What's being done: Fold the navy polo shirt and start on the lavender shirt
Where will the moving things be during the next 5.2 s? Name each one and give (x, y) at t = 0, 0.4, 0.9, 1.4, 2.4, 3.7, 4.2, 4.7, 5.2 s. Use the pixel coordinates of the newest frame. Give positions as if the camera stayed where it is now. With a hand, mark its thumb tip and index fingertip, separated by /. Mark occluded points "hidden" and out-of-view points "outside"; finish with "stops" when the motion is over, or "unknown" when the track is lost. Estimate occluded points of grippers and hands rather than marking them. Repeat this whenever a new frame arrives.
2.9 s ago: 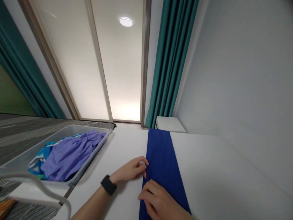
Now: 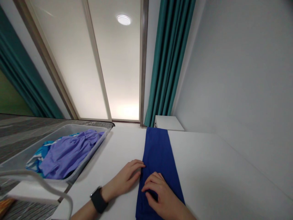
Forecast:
left hand: (140, 173)/(147, 168) (144, 154)/(147, 150) (148, 148)/(149, 142) (144, 145)/(148, 142) (149, 146)/(152, 138) (148, 199)/(150, 207) outside/(154, 190) (152, 179)/(153, 180) (153, 180)/(152, 182)
right hand: (149, 194)/(141, 194) (148, 195)/(141, 196) (148, 195)/(142, 195) (148, 197)/(140, 194) (151, 185)/(144, 186) outside/(161, 209) (164, 195)/(157, 191) (176, 212)/(164, 183) (179, 194)/(169, 186)

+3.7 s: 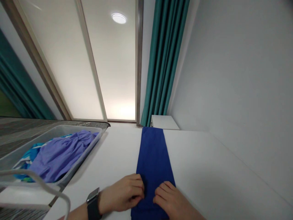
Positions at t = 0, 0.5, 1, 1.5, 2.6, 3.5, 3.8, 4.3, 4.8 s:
navy polo shirt: (154, 168) (154, 164) (155, 161) (154, 161) (155, 159) (155, 159) (155, 159) (156, 160) (154, 156)
left hand: (143, 197)/(145, 204) outside/(149, 187) (147, 178)/(148, 178) (148, 178)/(146, 180) unknown
right hand: outside/(156, 206) (159, 192)/(152, 189) (170, 207)/(158, 180) (173, 190)/(164, 183) (164, 152)/(162, 145) (164, 152)/(162, 149) (163, 152)/(161, 149) (165, 153)/(162, 150) (155, 169)/(153, 157)

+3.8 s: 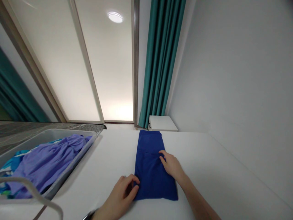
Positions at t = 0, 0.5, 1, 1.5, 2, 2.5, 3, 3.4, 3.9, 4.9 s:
navy polo shirt: (152, 164) (153, 165) (151, 161) (151, 162) (150, 159) (149, 161) (147, 160) stops
left hand: (139, 185)/(140, 186) (137, 188)/(140, 189) (151, 184)/(154, 167) (150, 186)/(153, 167) (151, 181)/(153, 163) (144, 161)/(146, 151) (137, 139)/(139, 136) (141, 132)/(141, 130) (141, 129)/(143, 129) (141, 139)/(140, 137)
right hand: (161, 157)/(159, 153) (163, 158)/(159, 154) (152, 176)/(150, 163) (152, 176)/(150, 162) (151, 171)/(149, 159) (147, 167)/(148, 155) unknown

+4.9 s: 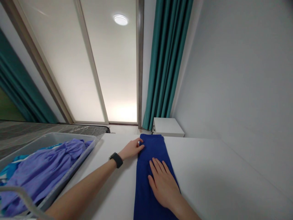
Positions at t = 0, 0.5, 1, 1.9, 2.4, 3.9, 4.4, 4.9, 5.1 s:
navy polo shirt: (152, 169) (151, 169) (152, 169) (152, 169) (152, 170) (151, 174) (150, 177) (151, 175) (151, 172)
left hand: (144, 146)/(144, 143) (142, 141)/(142, 138) (145, 134)/(144, 136) (153, 145)/(156, 139) (147, 143)/(149, 136) (139, 173)/(145, 164) (135, 171)/(143, 167) (130, 174)/(144, 170) (126, 195)/(143, 177)

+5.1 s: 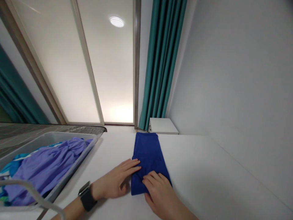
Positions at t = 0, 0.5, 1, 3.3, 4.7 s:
navy polo shirt: (149, 163) (149, 164) (150, 175) (151, 167) (151, 180)
left hand: (128, 183)/(143, 167) (138, 182)/(144, 178) (133, 201)/(144, 194) unknown
right hand: (145, 192)/(141, 184) (160, 198)/(152, 181) (170, 170)/(160, 167) (154, 152)/(152, 153) (150, 147)/(149, 150)

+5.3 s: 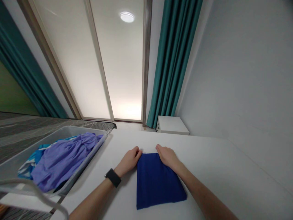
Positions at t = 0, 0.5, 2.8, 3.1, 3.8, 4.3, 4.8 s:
navy polo shirt: (158, 180) (155, 179) (151, 162) (151, 163) (146, 162) (157, 164) (159, 166)
left hand: (142, 150)/(140, 156) (141, 151)/(141, 158) (160, 162)/(160, 150) (148, 158)/(149, 148) (139, 149)/(141, 143) (139, 154)/(142, 153) (138, 162)/(142, 158)
right hand: (157, 148)/(157, 151) (152, 159)/(153, 151) (169, 149)/(162, 143) (161, 155)/(160, 146) (153, 163)/(154, 151) (168, 153)/(166, 145) (156, 161)/(157, 151)

